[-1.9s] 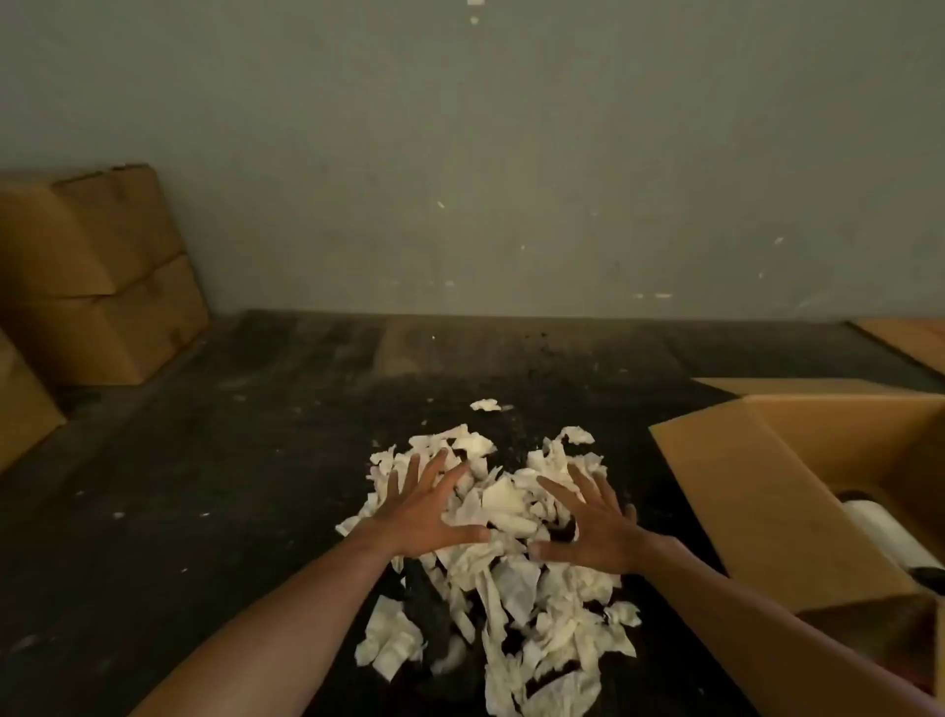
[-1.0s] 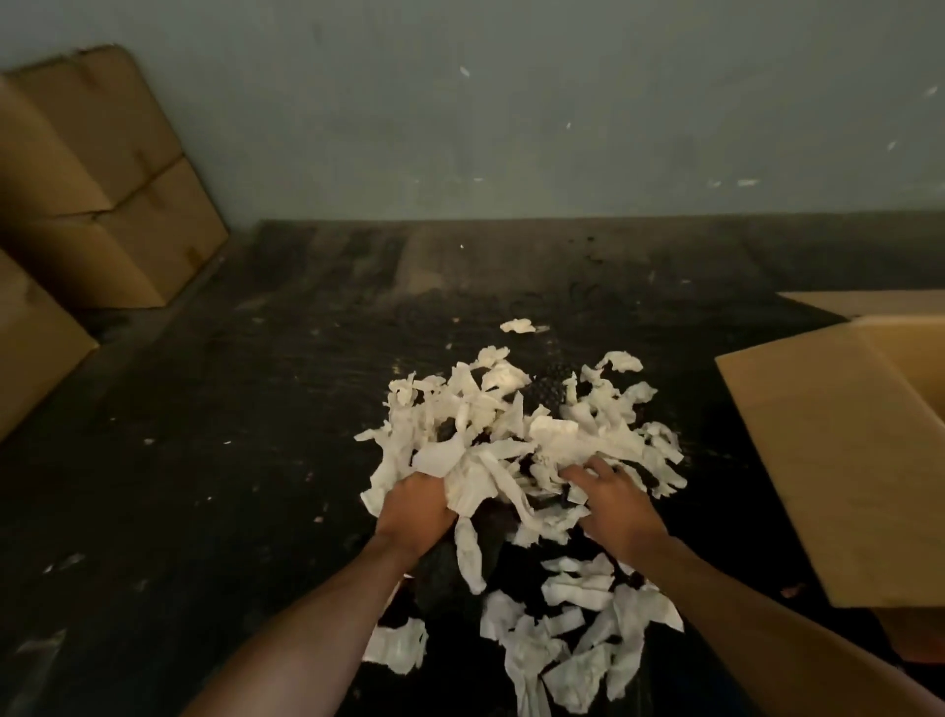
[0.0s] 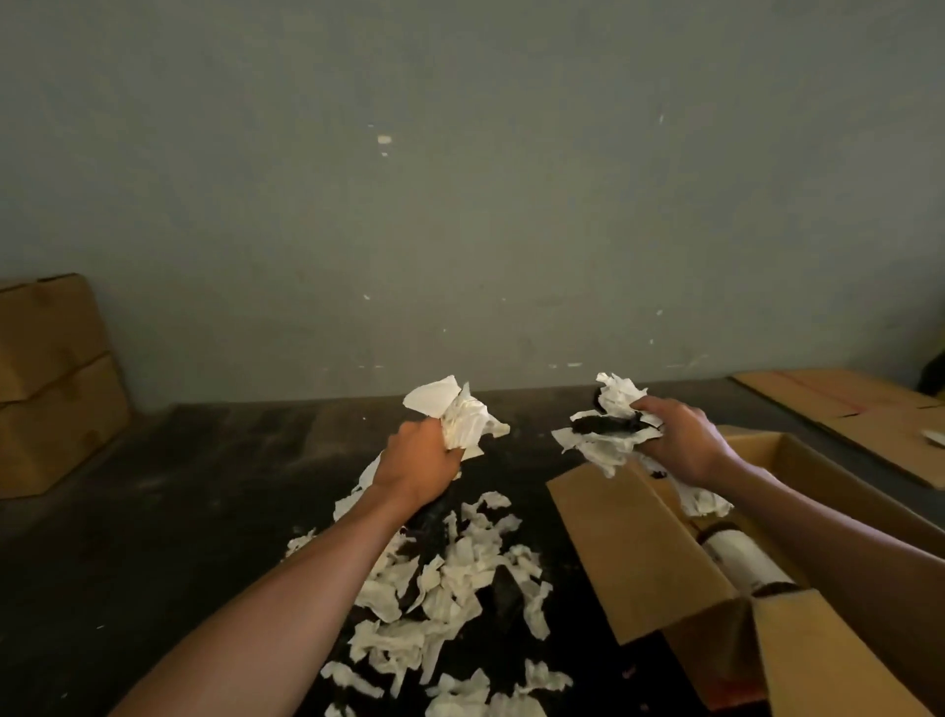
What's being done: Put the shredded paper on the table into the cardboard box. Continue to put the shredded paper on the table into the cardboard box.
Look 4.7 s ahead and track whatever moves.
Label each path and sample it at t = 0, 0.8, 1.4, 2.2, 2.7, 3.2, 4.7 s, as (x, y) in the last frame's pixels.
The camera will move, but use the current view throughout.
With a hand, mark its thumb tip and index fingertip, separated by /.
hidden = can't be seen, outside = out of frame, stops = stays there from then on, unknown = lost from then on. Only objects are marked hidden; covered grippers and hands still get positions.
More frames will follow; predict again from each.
handful of shredded paper: (455, 417) (730, 462) (740, 527) (710, 552) (728, 559) (726, 566) hidden
handful of shredded paper: (614, 426) (827, 485) (839, 530) (818, 539) (812, 536) (804, 514) hidden
left hand: (462, 440)/(446, 439) (760, 495)/(691, 476) (803, 577)/(749, 570) (706, 557)/(685, 557) (712, 526)/(698, 528) (620, 488)/(598, 462) (354, 616)/(322, 549)
right hand: (633, 445)/(629, 409) (788, 503)/(757, 468) (784, 522)/(752, 495) (795, 537)/(787, 542) (763, 507)/(749, 510) (648, 487)/(638, 452) (401, 557)/(425, 499)

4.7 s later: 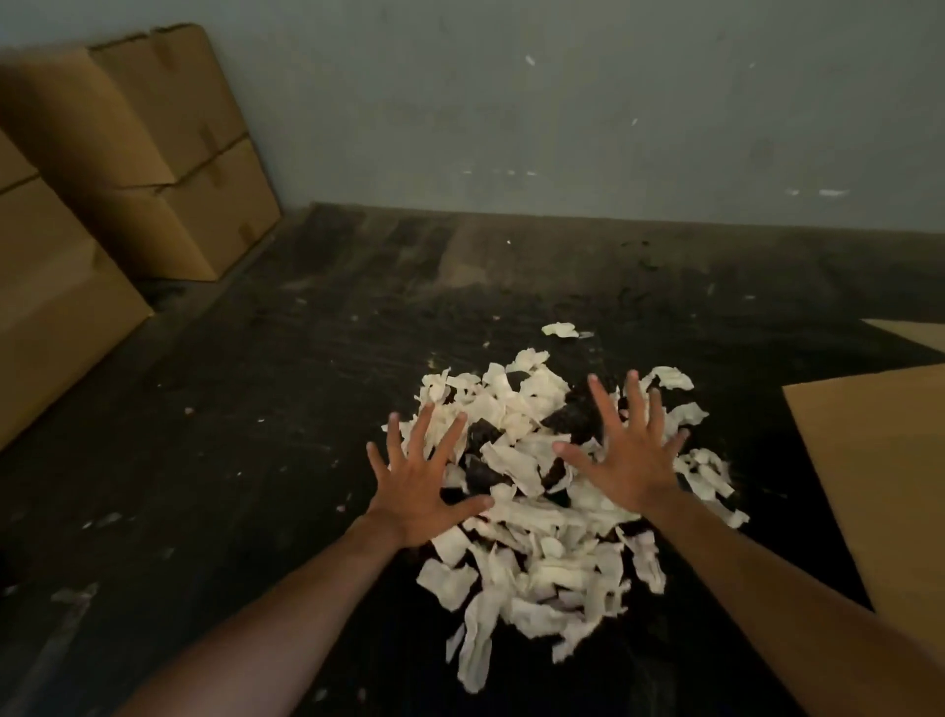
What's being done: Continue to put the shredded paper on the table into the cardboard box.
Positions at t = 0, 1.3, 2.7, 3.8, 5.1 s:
handful of shredded paper: hidden (464, 474) outside outside outside
handful of shredded paper: hidden (597, 490) outside outside outside
left hand: (493, 497)/(459, 411) (456, 505)/(451, 479) outside outside outside
right hand: (554, 444)/(593, 377) (604, 510)/(598, 475) outside outside outside

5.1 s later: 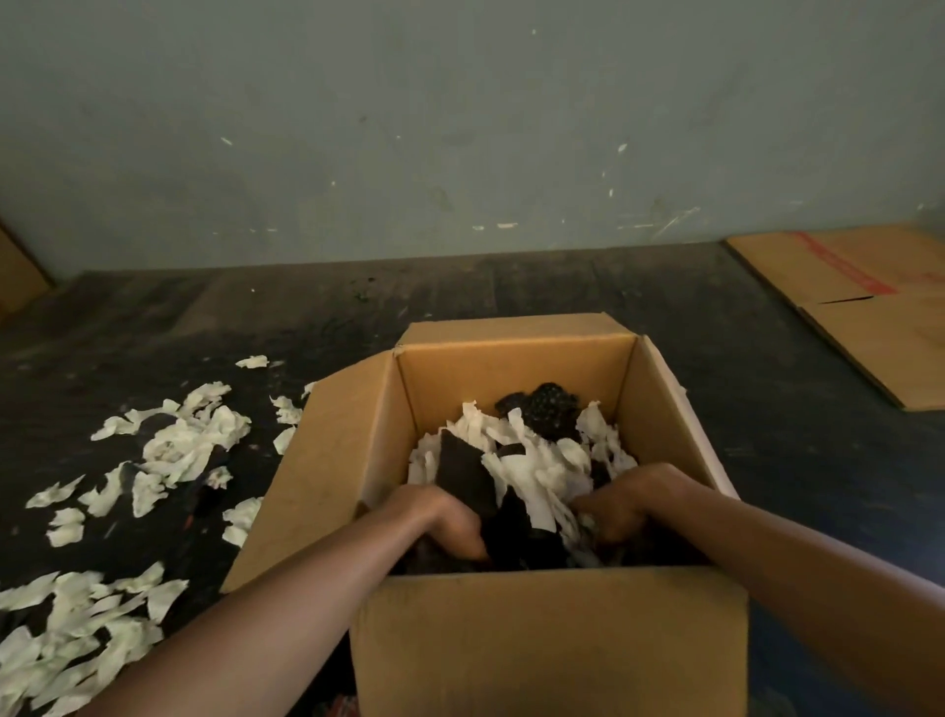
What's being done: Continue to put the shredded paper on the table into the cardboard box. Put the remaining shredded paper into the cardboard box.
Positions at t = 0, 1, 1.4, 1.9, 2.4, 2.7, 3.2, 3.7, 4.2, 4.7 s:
handful of shredded paper: (461, 480) (454, 475) (449, 487) (432, 480) hidden hidden hidden hidden hidden hidden
left hand: (488, 560)/(467, 566) (482, 513)/(479, 480) (481, 492)/(489, 438) (469, 469)/(486, 426) (136, 523)/(132, 462) outside outside (137, 562)/(116, 497) (108, 551)/(113, 473) (104, 438)/(85, 422)
right hand: (600, 546)/(564, 502) (516, 424)/(528, 429) (547, 454)/(549, 415) (549, 452)/(534, 443) (257, 508)/(271, 438) outside/(44, 659) (125, 701)/(196, 577) (180, 484)/(200, 441) (252, 427)/(254, 443) (261, 376)/(296, 374)

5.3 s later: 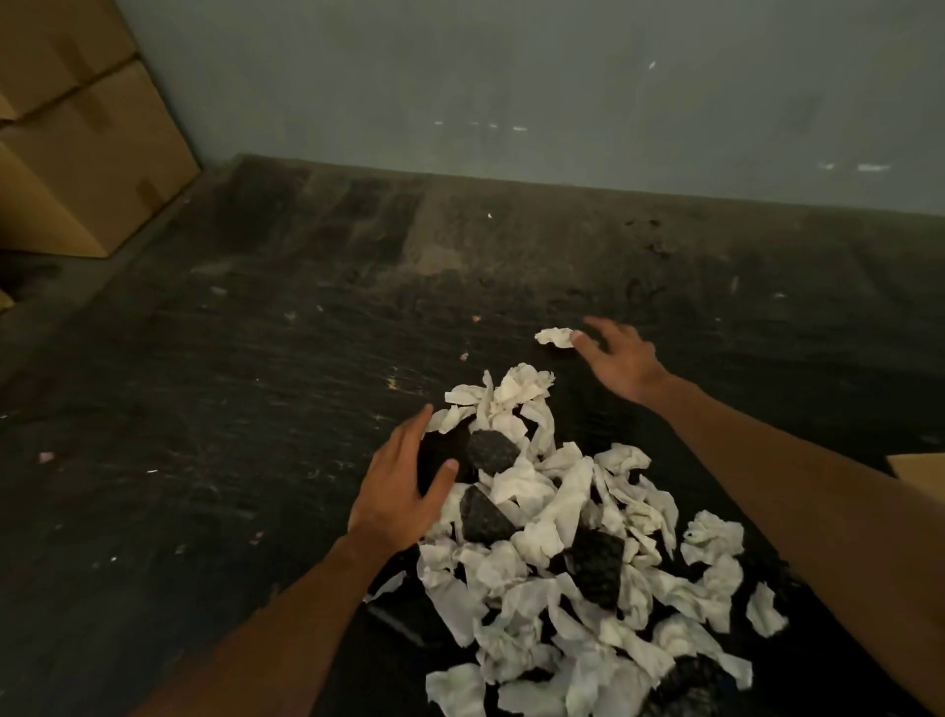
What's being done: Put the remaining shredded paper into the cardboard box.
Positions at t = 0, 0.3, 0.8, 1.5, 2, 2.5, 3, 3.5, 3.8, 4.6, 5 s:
handful of shredded paper: hidden hidden hidden (505, 628) (502, 523) (520, 518) outside hidden outside outside outside
handful of shredded paper: hidden hidden hidden (618, 616) (639, 525) (859, 485) outside hidden outside outside outside
left hand: (452, 458)/(425, 404) (448, 458)/(419, 403) (448, 446)/(446, 414) (541, 649)/(511, 573) (499, 544)/(478, 520) (510, 571)/(502, 549) outside unknown
right hand: (568, 332)/(580, 324) (462, 378)/(465, 364) (545, 541)/(524, 510) (592, 688)/(588, 586) (632, 562)/(645, 550) (838, 530)/(826, 485) outside unknown

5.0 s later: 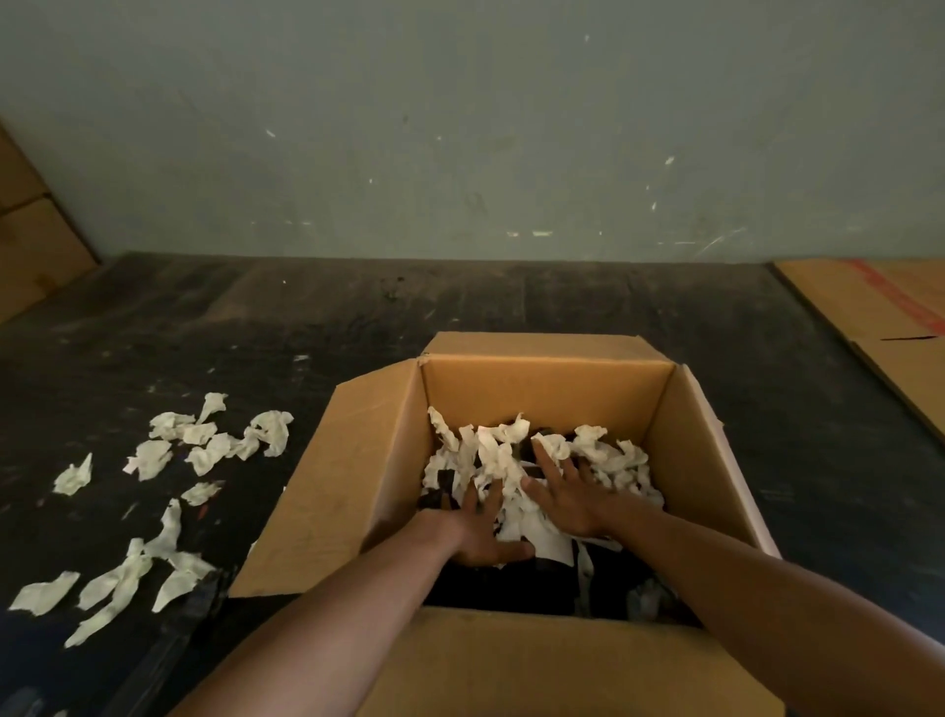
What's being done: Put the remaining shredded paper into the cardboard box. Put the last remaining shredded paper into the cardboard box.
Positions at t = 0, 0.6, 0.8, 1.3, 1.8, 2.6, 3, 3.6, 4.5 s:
handful of shredded paper: (484, 466) (482, 472) (487, 475) (487, 475) (478, 486) hidden hidden hidden hidden
handful of shredded paper: (583, 466) (605, 483) (610, 480) (610, 480) (592, 496) hidden hidden hidden hidden
left hand: (530, 548)/(496, 479) (524, 569)/(505, 478) (515, 600)/(517, 515) (488, 581)/(473, 580) (464, 494)/(472, 500) outside (54, 695)/(20, 616) (75, 533)/(61, 491) (121, 489)/(124, 440)
right hand: (523, 479)/(538, 444) (560, 489)/(564, 450) (577, 589)/(581, 511) (610, 595)/(619, 595) (541, 466)/(549, 477) outside/(167, 643) (138, 639)/(195, 553) (261, 478)/(306, 459) (168, 420)/(198, 427)

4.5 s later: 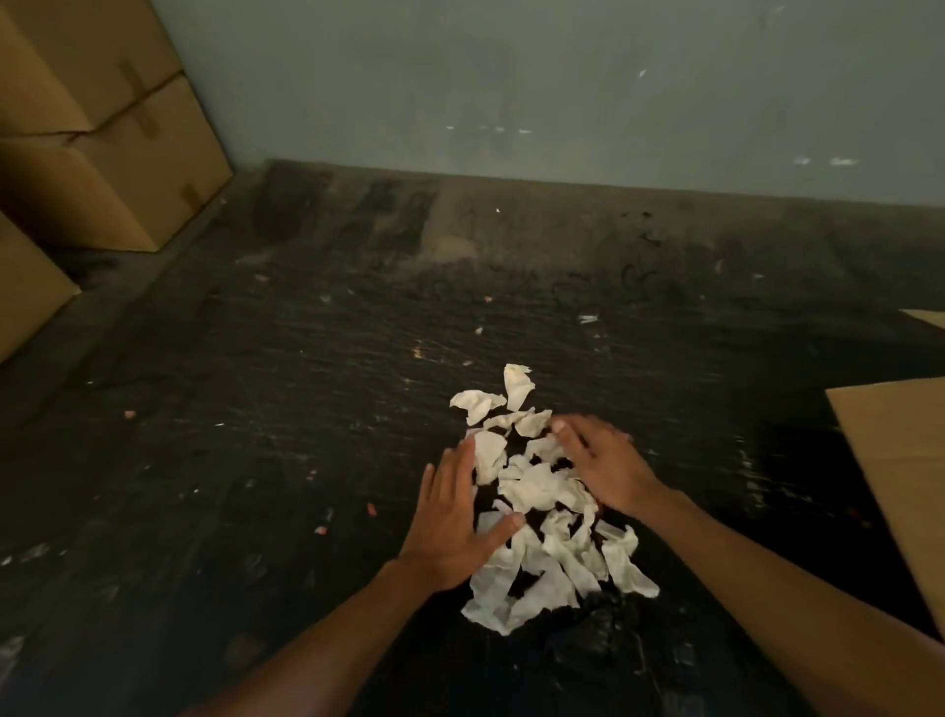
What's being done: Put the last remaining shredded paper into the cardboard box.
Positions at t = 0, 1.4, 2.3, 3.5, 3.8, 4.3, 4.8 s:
handful of shredded paper: (509, 569) (530, 574) (534, 560) (492, 499) (450, 482) (445, 494) (415, 457)
handful of shredded paper: (558, 488) (626, 534) (602, 567) (546, 482) (600, 457) (629, 639) (618, 548)
left hand: (524, 513)/(471, 435) (563, 606)/(530, 479) (587, 598)/(552, 544) (505, 487)/(493, 486) (475, 481)/(467, 472) (471, 499)/(470, 463) (438, 413)/(429, 430)
right hand: (558, 420)/(547, 419) (634, 471)/(626, 430) (594, 566)/(586, 533) (549, 479)/(551, 459) (599, 444)/(603, 451) (624, 631)/(629, 558) (624, 527)/(637, 518)

